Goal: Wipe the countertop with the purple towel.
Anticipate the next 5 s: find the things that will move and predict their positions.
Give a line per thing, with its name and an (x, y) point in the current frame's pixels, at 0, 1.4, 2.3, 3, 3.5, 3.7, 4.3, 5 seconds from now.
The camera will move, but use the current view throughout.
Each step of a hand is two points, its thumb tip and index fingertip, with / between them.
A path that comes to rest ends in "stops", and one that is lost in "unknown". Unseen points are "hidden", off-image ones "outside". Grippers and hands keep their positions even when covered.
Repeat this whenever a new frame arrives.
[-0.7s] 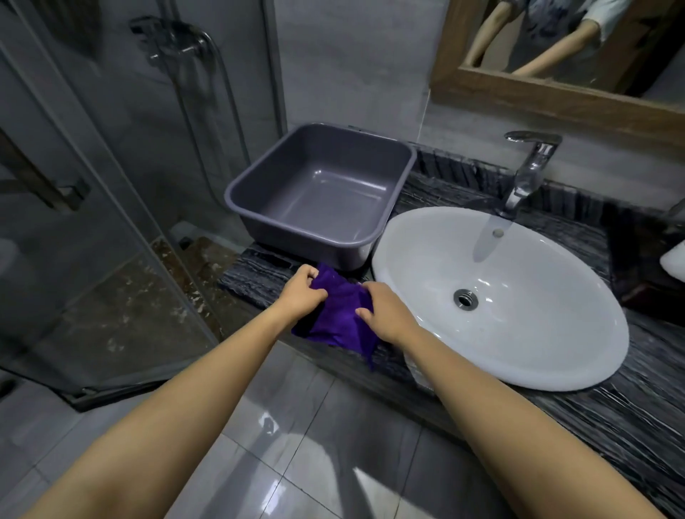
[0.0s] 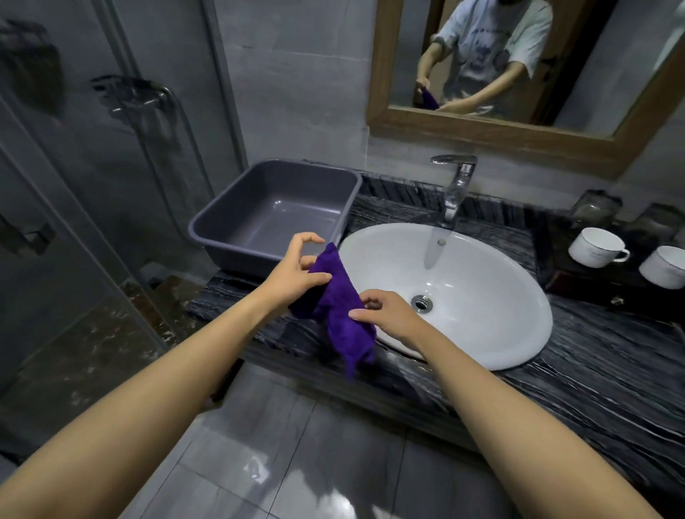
purple towel: (338, 307) outside (658, 412) (655, 424) (637, 357) (626, 347) (588, 385) (659, 426)
left hand: (330, 279)/(328, 245) outside (631, 372)/(646, 360) (559, 342)/(550, 317) (560, 343)/(549, 318) (570, 343)/(549, 319) (554, 370)/(521, 334) (521, 369)/(506, 341)
right hand: (350, 315)/(348, 309) outside outside (626, 417)/(610, 388) (610, 348)/(602, 328) (601, 337)/(595, 317) (568, 379)/(551, 355) (636, 419)/(624, 386)

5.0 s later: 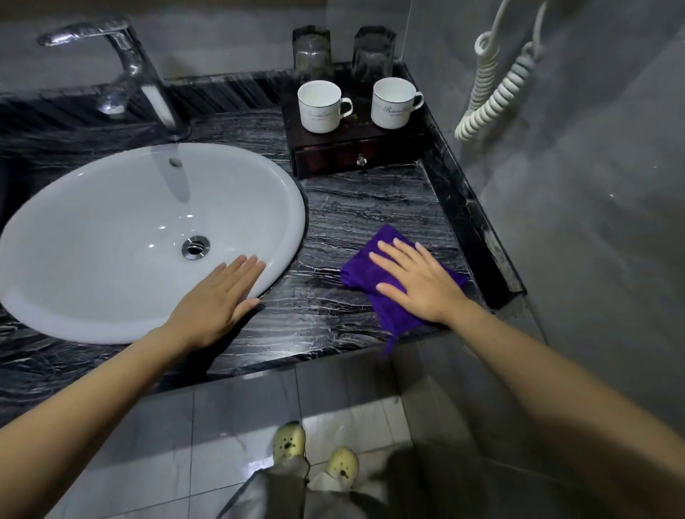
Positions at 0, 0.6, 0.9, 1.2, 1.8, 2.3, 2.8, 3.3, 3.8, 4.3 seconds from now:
purple towel: (398, 280) (358, 307) (335, 309) (327, 288) (326, 270) (267, 333) (202, 355) (158, 377) (161, 373) (42, 376)
left hand: (261, 296)/(257, 263) (259, 294)/(257, 263) (251, 294)/(244, 265) (248, 294)/(238, 265) (247, 294)/(239, 265) (189, 324)/(196, 281) (113, 340)/(132, 301) (117, 367)/(137, 326) (132, 412)/(146, 364) (13, 396)/(30, 318)
right hand: (376, 286)/(373, 253) (332, 303)/(366, 288) (315, 326)/(317, 282) (302, 288)/(307, 252) (307, 264)/(317, 235) (243, 331)/(270, 299) (167, 369)/(214, 334) (159, 391)/(174, 346) (185, 387)/(184, 377) (36, 350)/(23, 342)

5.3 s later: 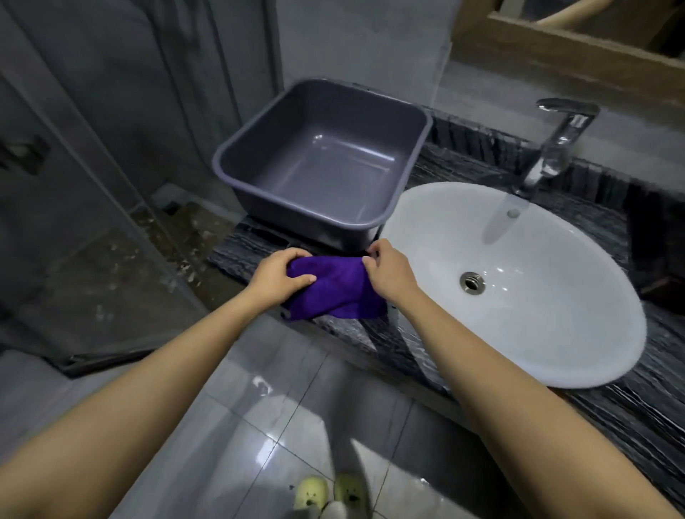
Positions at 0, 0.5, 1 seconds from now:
left hand: (313, 279)/(309, 258) (329, 307)/(322, 274) (313, 315)/(307, 286)
right hand: (365, 258)/(369, 251) (350, 289)/(356, 277) (355, 332)/(359, 289)

